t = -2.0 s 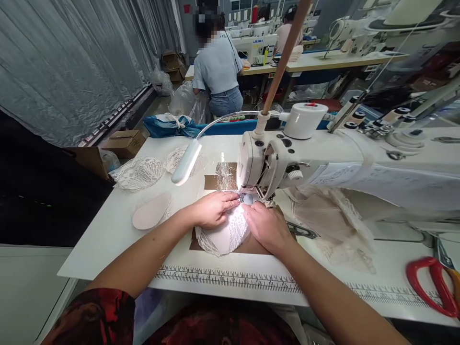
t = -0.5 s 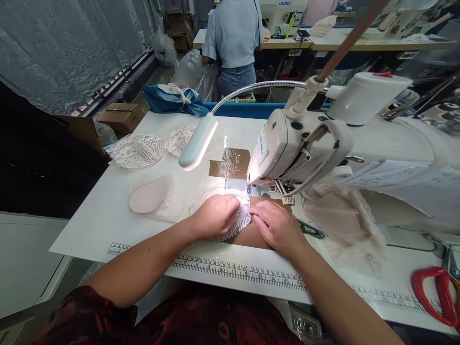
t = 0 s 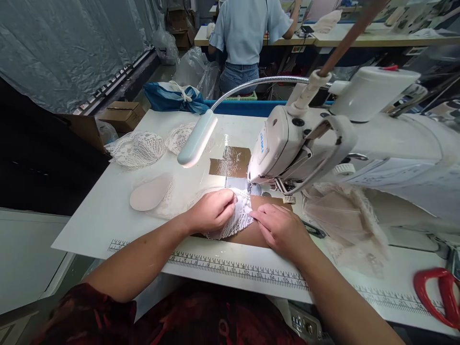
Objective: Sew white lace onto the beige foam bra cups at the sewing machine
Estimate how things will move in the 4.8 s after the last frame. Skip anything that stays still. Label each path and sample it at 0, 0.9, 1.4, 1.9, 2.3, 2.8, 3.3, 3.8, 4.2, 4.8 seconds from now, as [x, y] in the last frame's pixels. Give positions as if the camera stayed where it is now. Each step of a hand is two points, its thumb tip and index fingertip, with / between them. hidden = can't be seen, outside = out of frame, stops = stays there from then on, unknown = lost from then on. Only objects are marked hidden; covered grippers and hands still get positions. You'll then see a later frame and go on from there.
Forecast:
beige foam bra cup with white lace: [226, 215] [222, 205] [223, 207] [223, 210] [224, 208] [224, 188] [224, 180] [224, 180] [226, 213] [225, 212]
left hand: [234, 207]/[233, 210] [237, 223]/[247, 221] [236, 223]/[249, 221] [237, 217]/[249, 207] [234, 215]/[247, 203] [234, 195]/[248, 189] [234, 194]/[248, 192] [233, 192]/[245, 187] [238, 201]/[227, 205] [238, 207]/[248, 199]
right hand: [260, 219]/[249, 216] [262, 231]/[250, 228] [266, 224]/[255, 221] [261, 225]/[251, 223] [262, 224]/[251, 221] [262, 210]/[249, 202] [263, 207]/[248, 196] [263, 207]/[248, 196] [264, 206]/[250, 200] [262, 209]/[249, 200]

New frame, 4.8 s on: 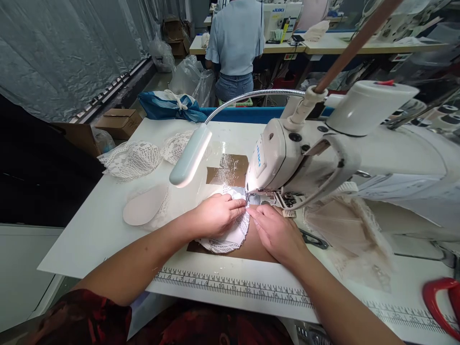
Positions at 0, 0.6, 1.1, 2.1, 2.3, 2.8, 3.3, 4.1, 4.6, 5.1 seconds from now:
beige foam bra cup with white lace: [224, 223] [225, 209] [224, 200] [224, 194] stops
left hand: [236, 219]/[247, 209] [236, 211]/[247, 208] [242, 213]/[249, 206] [239, 219]/[244, 214] [238, 219]/[244, 214] [236, 217]/[241, 215] [236, 215]/[241, 214] [239, 220]/[246, 214] [241, 217]/[247, 208] [239, 217]/[238, 216]

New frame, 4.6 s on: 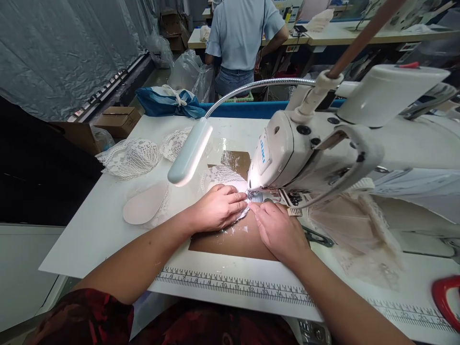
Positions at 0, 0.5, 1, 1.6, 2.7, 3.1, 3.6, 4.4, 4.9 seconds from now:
beige foam bra cup with white lace: [225, 191] [225, 190] [225, 189] [225, 189] [222, 191] [222, 185] [219, 178] [206, 179] [206, 179]
beige foam bra cup with white lace: [145, 205] [145, 205] [145, 205] [145, 205] [145, 205] [145, 205] [145, 205] [130, 211] [228, 257]
left hand: [243, 215]/[249, 206] [241, 215]/[241, 214] [238, 217]/[245, 218] [245, 215]/[249, 210] [245, 213]/[248, 209] [243, 208]/[246, 202] [232, 194]/[236, 186] [136, 205]/[126, 204] [219, 241]/[235, 224]
right hand: [263, 216]/[249, 203] [261, 220]/[246, 213] [262, 223]/[246, 217] [262, 223]/[247, 215] [265, 217]/[250, 207] [266, 214]/[250, 203] [261, 214]/[250, 206] [260, 215]/[251, 207] [263, 222]/[256, 221]

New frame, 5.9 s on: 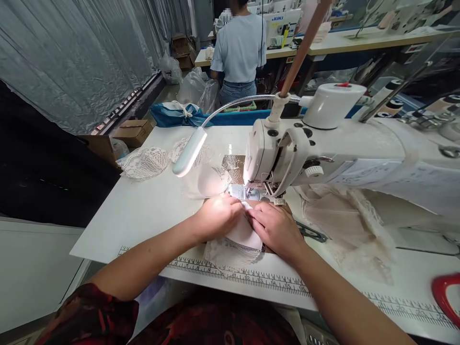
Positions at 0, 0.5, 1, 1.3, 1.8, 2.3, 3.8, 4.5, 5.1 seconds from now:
beige foam bra cup with white lace: [236, 237] [231, 230] [225, 220] [225, 220] [224, 220] [225, 213] [228, 198] [227, 194] [227, 194]
left hand: [240, 210]/[240, 210] [242, 210]/[247, 201] [235, 206]/[244, 201] [243, 223]/[248, 209] [240, 220]/[246, 209] [239, 211]/[246, 202] [238, 202]/[244, 194] [241, 212]/[248, 203] [240, 213]/[246, 202]
right hand: [253, 216]/[247, 216] [252, 212]/[249, 208] [255, 208]/[249, 202] [261, 208]/[251, 203] [260, 214]/[246, 207] [260, 213]/[247, 203] [257, 209]/[246, 201] [256, 211]/[248, 202] [259, 212]/[249, 206]

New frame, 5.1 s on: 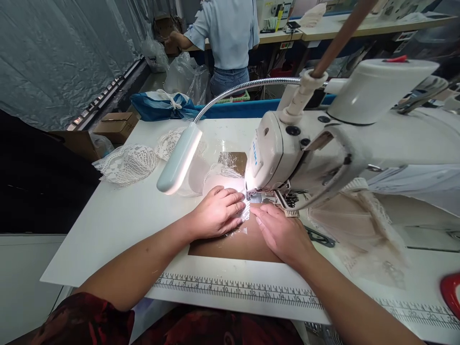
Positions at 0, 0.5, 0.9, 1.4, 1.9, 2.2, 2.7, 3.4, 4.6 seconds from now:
beige foam bra cup with white lace: [226, 197] [224, 194] [224, 194] [225, 195] [225, 194] [225, 193] [229, 233] [221, 249] [225, 266]
small black thread snips: [320, 237] [320, 237] [320, 237] [320, 237] [320, 237] [320, 237] [320, 237] [288, 221] [253, 232]
left hand: [242, 220]/[247, 206] [242, 215]/[235, 217] [238, 207]/[233, 216] [240, 224]/[245, 220] [240, 226]/[246, 219] [238, 214]/[243, 206] [234, 237]/[232, 222] [226, 225]/[227, 220] [236, 233]/[240, 238]
right hand: [262, 217]/[250, 210] [256, 226]/[246, 221] [252, 228]/[245, 222] [250, 233]/[244, 227] [250, 233]/[244, 227] [254, 226]/[247, 216] [254, 225]/[254, 231] [307, 234]/[293, 225] [249, 235]/[245, 215]

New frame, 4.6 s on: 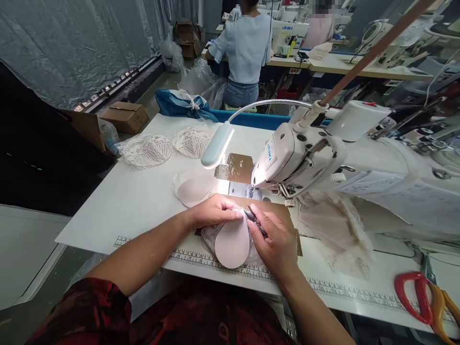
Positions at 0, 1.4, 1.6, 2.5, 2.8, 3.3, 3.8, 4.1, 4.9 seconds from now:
beige foam bra cup with white lace: [232, 241] [235, 245] [232, 247] [228, 245] [227, 241] [226, 246] [227, 250] stops
small black thread snips: [255, 220] [255, 221] [263, 218] [265, 225] [260, 226] [259, 226] [253, 231] [258, 227] [265, 226]
left hand: [245, 214]/[245, 222] [248, 220]/[243, 230] [247, 224]/[249, 228] [249, 219]/[244, 223] [246, 214]/[243, 215] [241, 220]/[241, 221] [248, 223]/[245, 228] stops
right hand: [252, 221]/[251, 204] [253, 221]/[250, 206] [259, 219]/[255, 205] [256, 222]/[257, 205] [255, 226]/[254, 208] [254, 224]/[251, 209] [250, 226]/[245, 222] [252, 224]/[249, 223] [256, 221]/[255, 226]

